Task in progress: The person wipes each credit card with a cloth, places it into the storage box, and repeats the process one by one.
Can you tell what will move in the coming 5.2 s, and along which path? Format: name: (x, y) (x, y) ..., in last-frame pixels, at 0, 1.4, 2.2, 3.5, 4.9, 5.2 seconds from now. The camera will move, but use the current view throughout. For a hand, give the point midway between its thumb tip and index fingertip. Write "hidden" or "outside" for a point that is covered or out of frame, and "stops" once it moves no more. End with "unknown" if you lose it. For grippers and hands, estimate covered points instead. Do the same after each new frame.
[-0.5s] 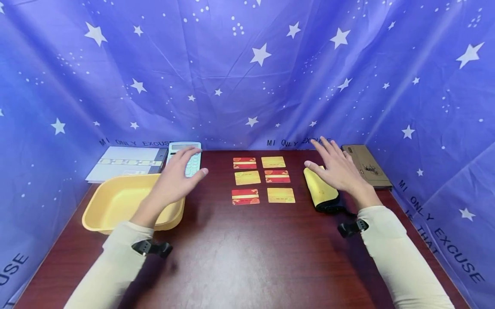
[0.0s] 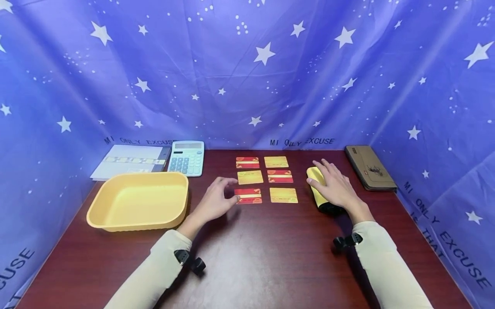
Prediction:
yellow and black cloth: (320, 189) (318, 188) (300, 177) (263, 176) (280, 170) (282, 169)
red credit card: (248, 197) (247, 193) (247, 170) (246, 163) (248, 159) (242, 154)
left hand: (241, 190) (242, 195) (240, 170) (245, 161) (236, 157) (233, 157)
right hand: (315, 169) (318, 178) (300, 165) (259, 167) (279, 157) (281, 157)

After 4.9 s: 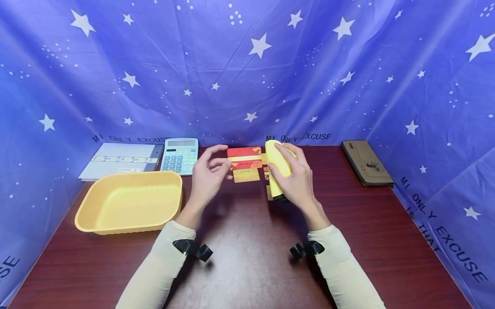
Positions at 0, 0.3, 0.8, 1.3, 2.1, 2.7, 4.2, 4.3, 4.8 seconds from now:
yellow and black cloth: (278, 169) (280, 169) (280, 169) (280, 169) (278, 170) (273, 172) (256, 182) (256, 182) (263, 178)
left hand: (232, 156) (228, 155) (229, 155) (232, 158) (226, 152) (228, 155) (244, 162) stops
right hand: (276, 155) (279, 155) (279, 155) (277, 155) (277, 157) (272, 159) (253, 170) (252, 170) (259, 163)

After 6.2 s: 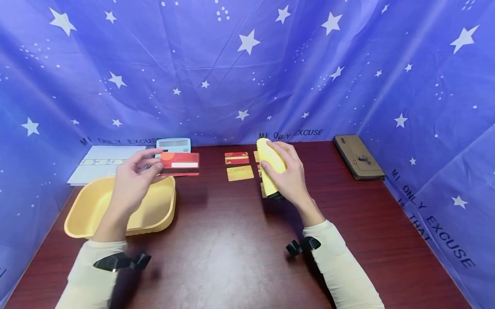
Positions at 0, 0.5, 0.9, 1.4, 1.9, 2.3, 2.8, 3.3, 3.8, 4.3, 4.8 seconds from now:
red credit card: (179, 164) (146, 179) (138, 186) (137, 191) (137, 193) (141, 199) stops
left hand: (166, 158) (131, 175) (121, 183) (124, 187) (121, 188) (149, 174) (220, 170) (236, 170) (234, 171) (236, 175) (234, 176)
right hand: (268, 153) (266, 154) (268, 154) (268, 154) (268, 154) (269, 154) (274, 152) (277, 149) stops

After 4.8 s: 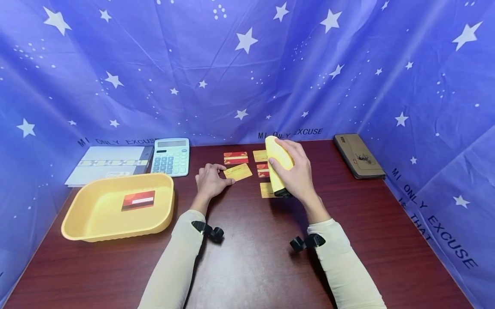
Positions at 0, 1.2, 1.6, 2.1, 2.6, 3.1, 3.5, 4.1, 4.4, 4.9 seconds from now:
yellow and black cloth: (278, 166) (277, 166) (273, 166) (266, 168) (265, 170) (262, 173) (251, 178) (252, 180) (262, 172) (273, 166)
gold credit card: (238, 173) (232, 148) (230, 150) (233, 153) (237, 155) (239, 158) (237, 160) (234, 163) (240, 163) (238, 159)
left hand: (233, 176) (222, 148) (221, 148) (223, 151) (226, 152) (232, 156) (238, 158) (239, 159) (237, 160) (227, 155)
right hand: (277, 150) (275, 151) (271, 152) (265, 155) (262, 156) (257, 159) (248, 166) (247, 166) (258, 157) (270, 152)

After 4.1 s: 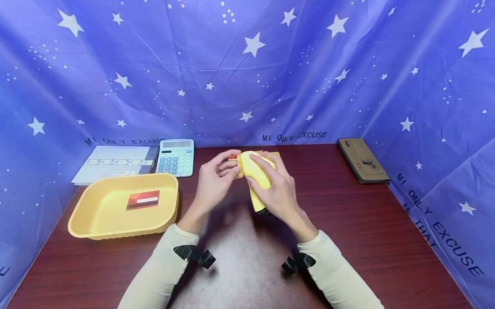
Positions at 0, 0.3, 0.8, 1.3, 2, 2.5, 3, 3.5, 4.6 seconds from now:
yellow and black cloth: (257, 181) (267, 174) (278, 168) (278, 169) (277, 169) (276, 169) (276, 170) (272, 171) (254, 182)
gold credit card: (241, 164) (247, 164) (245, 160) (240, 156) (236, 149) (237, 153) (238, 155) (247, 160) (245, 155)
left hand: (244, 161) (242, 161) (233, 156) (228, 156) (225, 151) (226, 155) (228, 152) (237, 157) (243, 159)
right hand: (252, 167) (263, 159) (275, 154) (275, 154) (275, 155) (274, 155) (273, 155) (270, 158) (251, 171)

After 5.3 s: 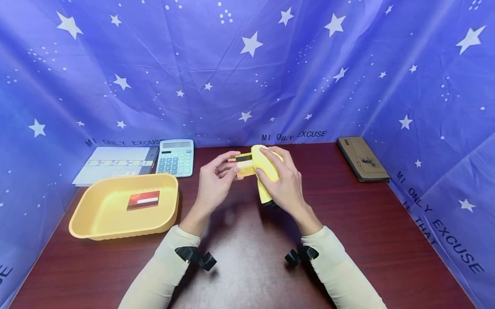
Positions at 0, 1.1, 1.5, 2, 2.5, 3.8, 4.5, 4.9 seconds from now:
yellow and black cloth: (265, 174) (283, 165) (280, 166) (280, 166) (279, 167) (286, 165) stops
gold credit card: (247, 164) (221, 158) (174, 161) (149, 182) (148, 192) (152, 201) stops
left hand: (242, 161) (206, 152) (160, 158) (132, 177) (134, 185) (191, 159) (228, 155) (234, 157)
right hand: (262, 160) (282, 150) (278, 152) unknown

